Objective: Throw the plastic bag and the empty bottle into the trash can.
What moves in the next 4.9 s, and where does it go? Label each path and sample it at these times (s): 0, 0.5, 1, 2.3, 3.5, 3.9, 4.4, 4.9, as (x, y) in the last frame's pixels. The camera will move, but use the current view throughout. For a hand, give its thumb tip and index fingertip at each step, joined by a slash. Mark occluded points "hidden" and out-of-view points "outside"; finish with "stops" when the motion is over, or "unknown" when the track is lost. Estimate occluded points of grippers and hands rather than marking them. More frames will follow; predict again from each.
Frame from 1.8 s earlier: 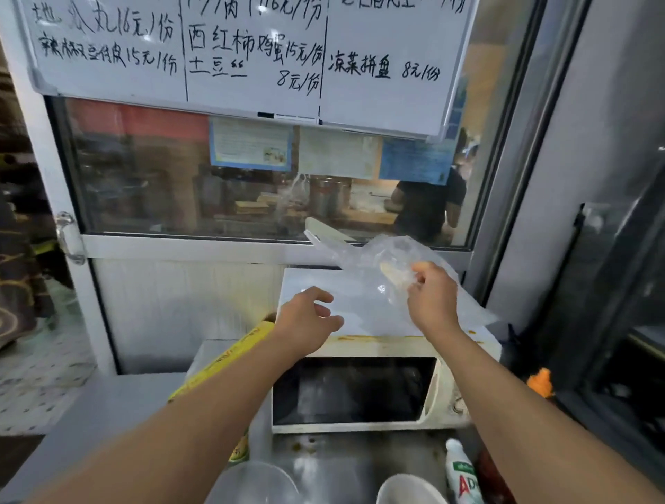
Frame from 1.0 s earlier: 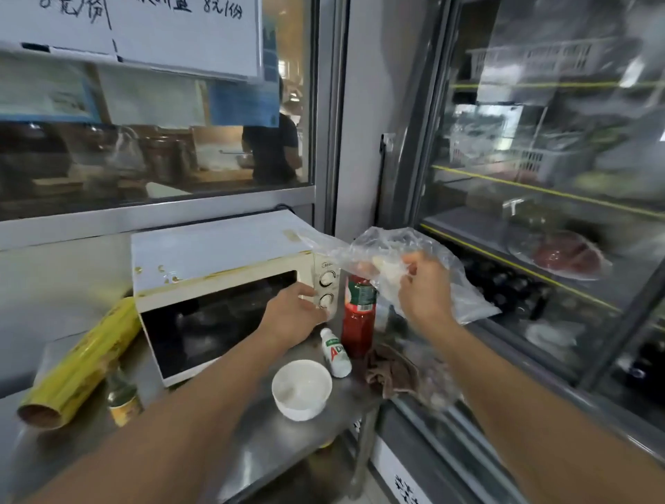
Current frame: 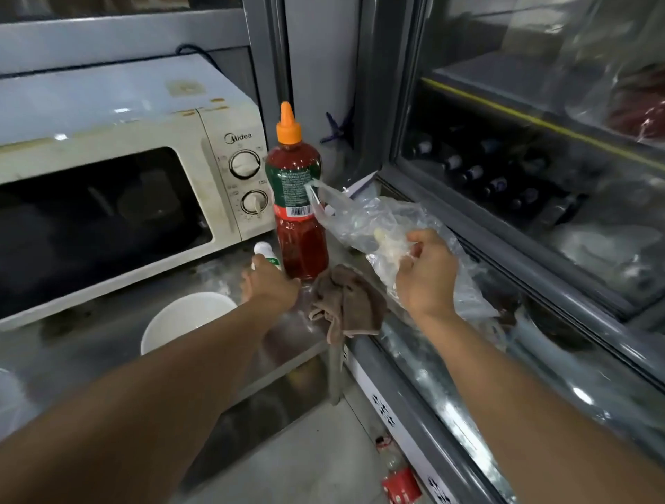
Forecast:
clear plastic bag: (393, 241) (388, 248) (382, 223) hidden hidden hidden hidden hidden
small white drink bottle with green label: (269, 264) (270, 264) (239, 234) hidden hidden hidden hidden hidden
left hand: (299, 281)/(261, 263) (288, 282)/(253, 269) (262, 249)/(217, 245) unknown
right hand: (413, 257)/(409, 234) (406, 263)/(404, 242) (412, 242)/(405, 214) unknown

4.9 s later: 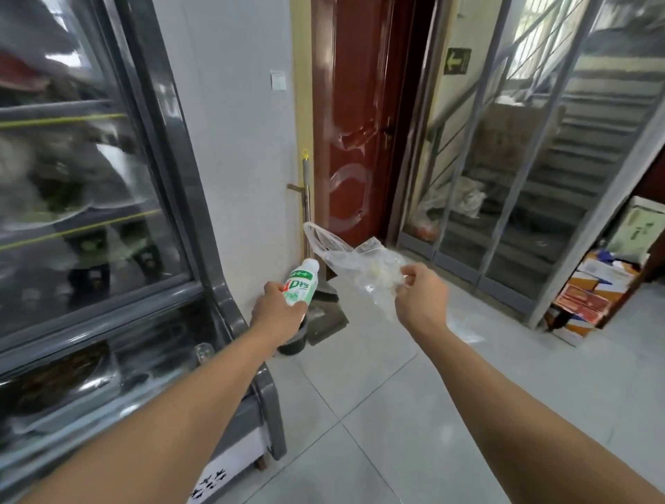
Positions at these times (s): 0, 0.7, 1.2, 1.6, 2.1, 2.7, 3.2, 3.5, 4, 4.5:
clear plastic bag: (376, 270) (382, 224) (360, 200) (343, 192) (312, 215) (283, 250) (285, 292) (284, 306) (288, 321) (293, 313)
small white drink bottle with green label: (300, 286) (327, 244) (319, 222) (310, 216) (287, 240) (264, 272) (274, 302) (276, 317) (278, 329) (283, 318)
left hand: (301, 300)/(282, 286) (332, 251)/(315, 247) (325, 225)/(310, 224) (319, 216)/(304, 218) (298, 237)/(284, 243) (274, 267)/(261, 274) (281, 297)/(271, 302) (284, 312)/(273, 317) (285, 325)/(273, 329) (291, 317)/(280, 319)
right hand: (407, 284)/(405, 269) (402, 231)/(397, 223) (377, 206)/(371, 201) (354, 195)/(346, 193) (323, 214)/(315, 216) (296, 250)/(290, 251) (293, 284)/(290, 288) (291, 301)/(288, 302) (292, 315)/(290, 317) (295, 307)/(290, 307)

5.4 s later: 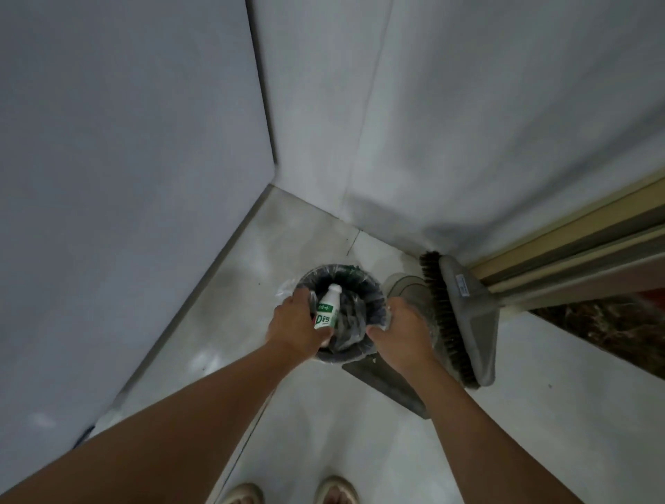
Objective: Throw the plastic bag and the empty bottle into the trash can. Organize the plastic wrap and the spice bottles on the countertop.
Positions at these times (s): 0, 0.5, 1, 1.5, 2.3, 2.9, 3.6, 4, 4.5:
left hand: (331, 327)/(310, 294) (326, 307)/(277, 203) unknown
right hand: (369, 325)/(383, 303) (403, 303)/(465, 219) unknown

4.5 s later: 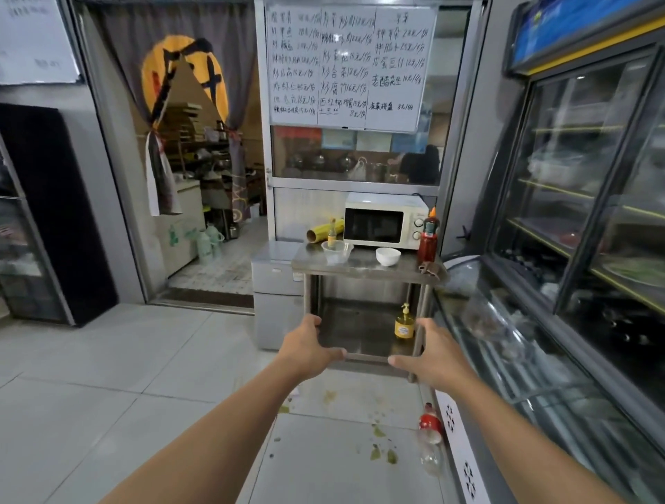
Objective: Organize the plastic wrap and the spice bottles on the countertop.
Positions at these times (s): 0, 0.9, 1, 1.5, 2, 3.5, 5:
left hand: (345, 350)/(320, 316) (342, 253)/(327, 242) (343, 249)/(328, 239) (332, 244)/(318, 236) (318, 227)/(309, 222) (317, 218)/(307, 216) (310, 235)/(303, 229)
right hand: (385, 357)/(414, 317) (364, 249)/(381, 233) (364, 246)/(379, 230) (350, 239)/(362, 228) (335, 224)/(346, 216) (328, 208)/(333, 201) (322, 232)/(315, 221)

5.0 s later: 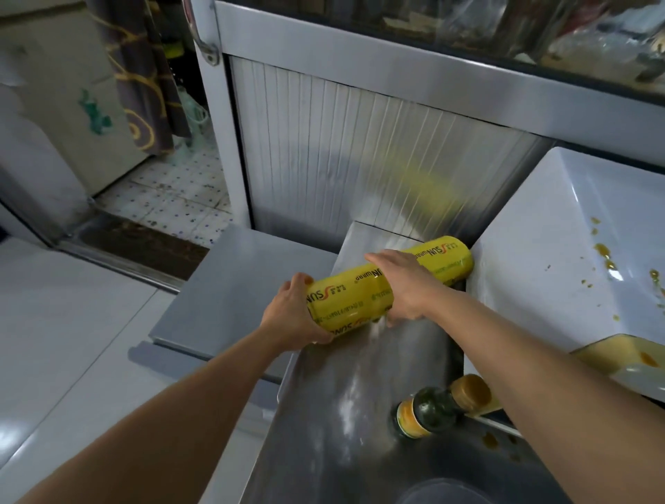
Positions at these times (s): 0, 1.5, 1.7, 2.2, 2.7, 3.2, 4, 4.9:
yellow roll of plastic wrap: (387, 284) (420, 228) (428, 229) (450, 234) (448, 237) (463, 213) (484, 194) (489, 201)
left hand: (332, 336)/(313, 280) (445, 178)/(462, 107) (460, 181)/(472, 108) (501, 192)/(500, 111) (473, 218)/(483, 142) (480, 199)/(482, 132) (498, 180)/(496, 121) (514, 183)/(503, 125)
right hand: (381, 326)/(366, 249) (400, 246)/(437, 200) (410, 247)/(445, 205) (509, 208)/(541, 155) (502, 193)/(522, 120) (511, 168)/(541, 142) (528, 150)/(555, 128) (545, 154)/(558, 109)

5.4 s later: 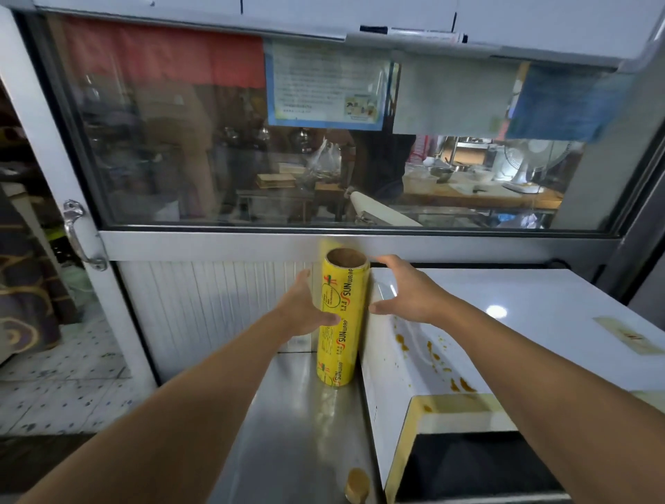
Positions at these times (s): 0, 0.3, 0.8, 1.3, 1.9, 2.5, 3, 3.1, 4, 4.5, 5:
left hand: (337, 319)/(312, 271) (363, 338)/(329, 283) (517, 391)/(442, 308) outside/(623, 414) outside outside outside/(639, 487) outside/(633, 484) outside/(528, 501) outside outside/(340, 477)
right hand: (365, 306)/(375, 254) (397, 325)/(410, 264) (582, 401)/(575, 305) outside outside outside outside outside outside outside/(635, 449) outside/(511, 436)

